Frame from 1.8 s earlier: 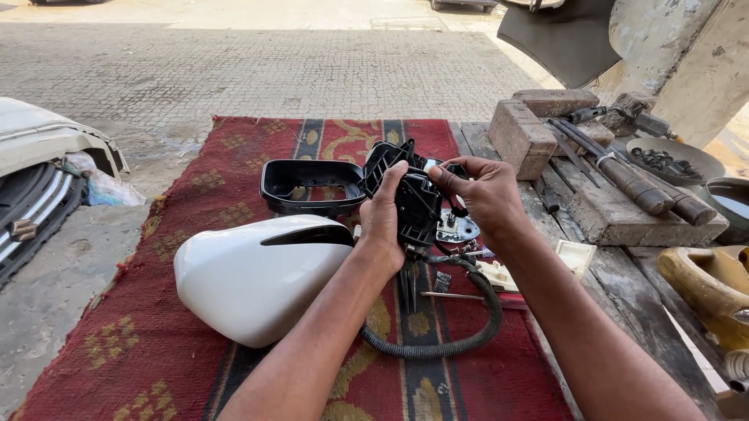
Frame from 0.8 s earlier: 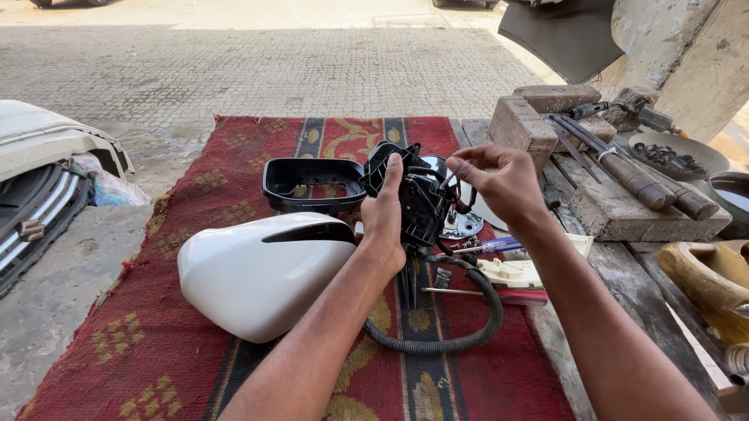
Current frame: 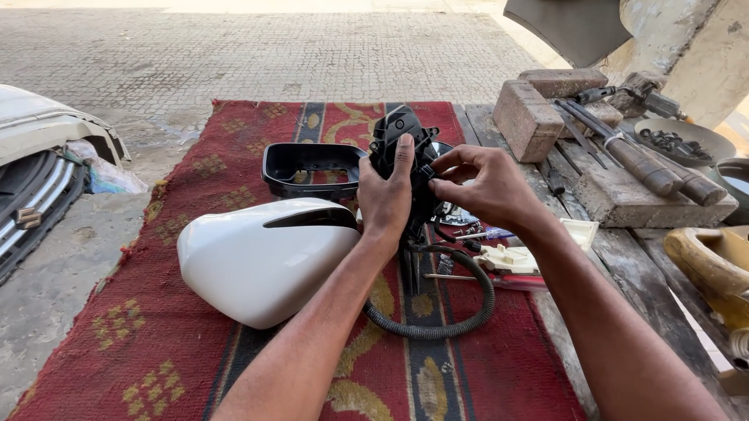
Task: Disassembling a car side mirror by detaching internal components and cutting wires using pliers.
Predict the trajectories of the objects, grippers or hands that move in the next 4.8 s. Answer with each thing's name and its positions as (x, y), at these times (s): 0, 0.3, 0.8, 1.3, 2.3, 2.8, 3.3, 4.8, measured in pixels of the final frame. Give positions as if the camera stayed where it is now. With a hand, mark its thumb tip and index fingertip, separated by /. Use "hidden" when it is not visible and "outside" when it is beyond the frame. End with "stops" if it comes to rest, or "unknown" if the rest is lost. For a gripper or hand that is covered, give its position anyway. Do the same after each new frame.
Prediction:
small black plastic motor cover: hidden hidden hidden hidden hidden (449, 173) (467, 163) (469, 169)
left hand: (405, 138)/(380, 154) (408, 140)/(388, 157) (430, 143)/(398, 164) (426, 140)/(396, 163) (431, 151)/(384, 161) (396, 140)/(398, 170) (388, 137)/(390, 146) (423, 159)/(404, 172)
right hand: (430, 189)/(428, 170) (429, 189)/(430, 175) (429, 189)/(435, 173) (443, 182)/(433, 170) (432, 190)/(426, 171) (459, 155)/(452, 142) (456, 190)/(456, 152) (453, 175)/(439, 161)

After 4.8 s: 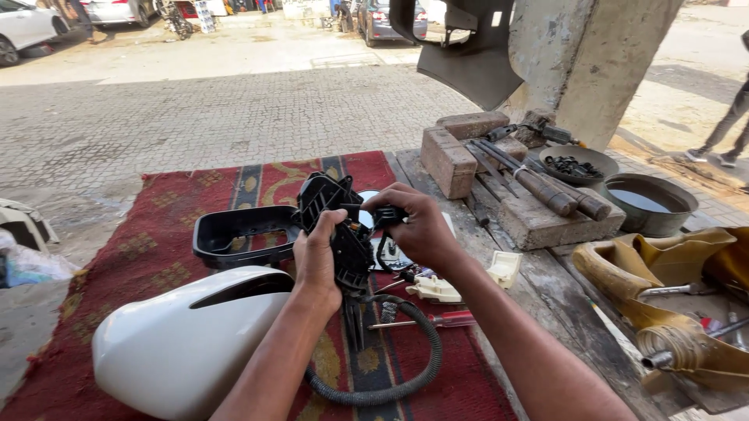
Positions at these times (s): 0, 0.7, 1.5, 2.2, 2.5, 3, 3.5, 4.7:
black side mirror mechanism with wiring harness: (341, 229) (331, 227) (326, 223) (337, 226) (324, 225) (333, 224) stops
small black plastic motor cover: (389, 216) (393, 229) (382, 233) (381, 234) (387, 245) (394, 244) (383, 241) (386, 225)
left hand: (345, 213)/(332, 226) (340, 218)/(333, 214) (337, 219)/(325, 212) (346, 225)/(332, 219) (334, 219)/(323, 218) (335, 225)/(328, 223) (336, 225)/(340, 223) (339, 214)/(343, 213)
right hand: (376, 223)/(359, 213) (371, 242)/(371, 227) (360, 250)/(354, 232) (354, 253)/(356, 232) (359, 243)/(363, 224) (394, 224)/(396, 206) (375, 252)/(353, 247) (370, 230)/(364, 228)

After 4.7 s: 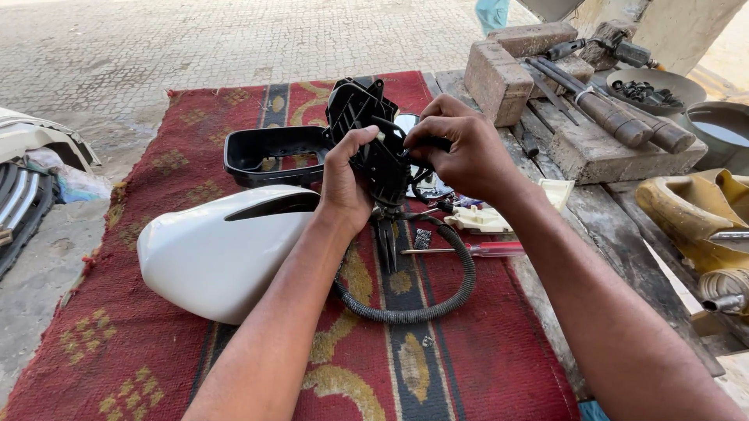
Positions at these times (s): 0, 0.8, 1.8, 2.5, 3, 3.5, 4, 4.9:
small black plastic motor cover: (431, 146) (429, 146) (430, 145) (426, 158) (431, 150) (444, 148) (419, 107) (425, 117)
left hand: (378, 130)/(383, 130) (391, 128)/(384, 125) (402, 129)/(383, 124) (405, 143)/(373, 132) (400, 145)/(373, 122) (398, 158)/(370, 127) (375, 118)/(374, 114) (384, 122)/(367, 121)
right hand: (411, 151)/(406, 148) (411, 154)/(406, 150) (416, 151)/(407, 145) (416, 155)/(410, 154) (414, 150)/(406, 150) (447, 153)/(416, 131) (448, 117)/(448, 134) (420, 163)/(420, 166)

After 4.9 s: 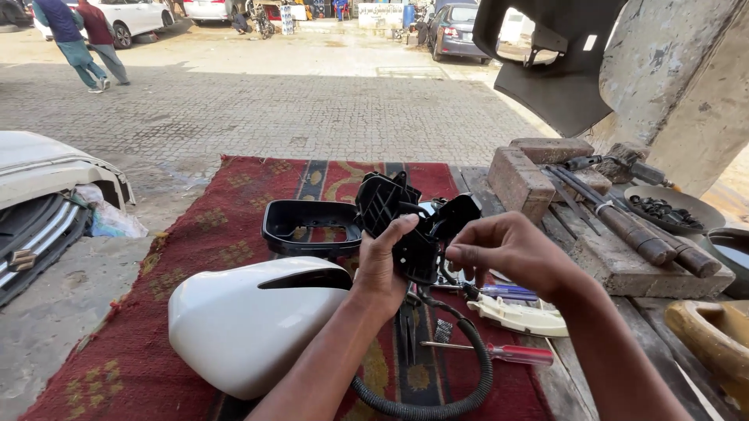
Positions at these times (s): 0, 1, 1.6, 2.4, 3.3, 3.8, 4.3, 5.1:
black side mirror mechanism with wiring harness: (401, 227) (423, 235) (412, 235) (407, 234) (405, 235) (412, 238) (401, 238) (409, 234)
small black plastic motor cover: (456, 215) (481, 208) (472, 218) (478, 258) (465, 241) (474, 250) (464, 239) (472, 229)
left hand: (420, 216)/(401, 210) (451, 223)/(424, 224) (421, 228)/(425, 222) (417, 250)/(413, 233) (409, 237)/(411, 230) (416, 243)/(421, 236) (420, 236)/(393, 225) (419, 241)/(408, 227)
right hand: (449, 256)/(447, 259) (458, 226)/(473, 225) (487, 200)/(502, 201) (490, 258)/(479, 233) (468, 199)/(467, 232) (501, 209)/(511, 191) (496, 211)/(486, 230) (471, 237)/(473, 210)

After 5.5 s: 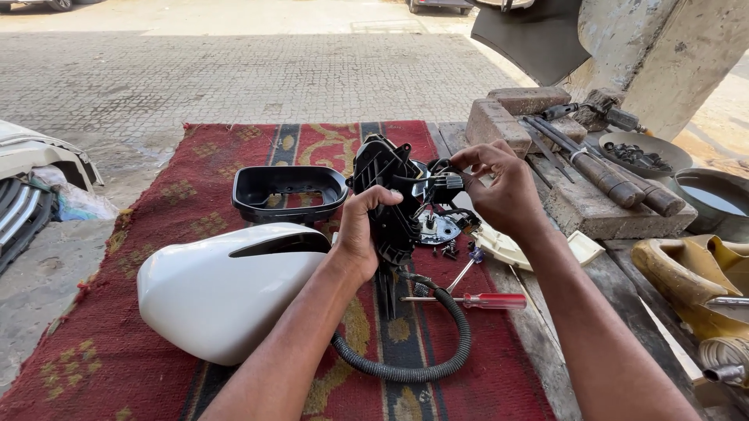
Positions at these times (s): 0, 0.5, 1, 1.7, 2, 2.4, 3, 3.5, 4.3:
small black plastic motor cover: (442, 187) (452, 192) (444, 200) (437, 203) (439, 198) (448, 217) (452, 223) (441, 223) (448, 254)
left hand: (398, 210)/(389, 195) (401, 206)/(383, 189) (390, 204)/(377, 191) (397, 206)/(375, 190) (391, 203)/(378, 189) (384, 179)/(392, 179) (390, 196)/(393, 188) (375, 189)/(377, 186) (379, 216)/(395, 193)
right hand: (460, 177)/(456, 167) (450, 191)/(445, 172) (488, 174)/(486, 176) (434, 220)/(425, 186) (423, 222)/(421, 186) (427, 178)/(428, 195) (431, 183)/(434, 197) (447, 199)/(453, 217) (440, 224)/(435, 227)

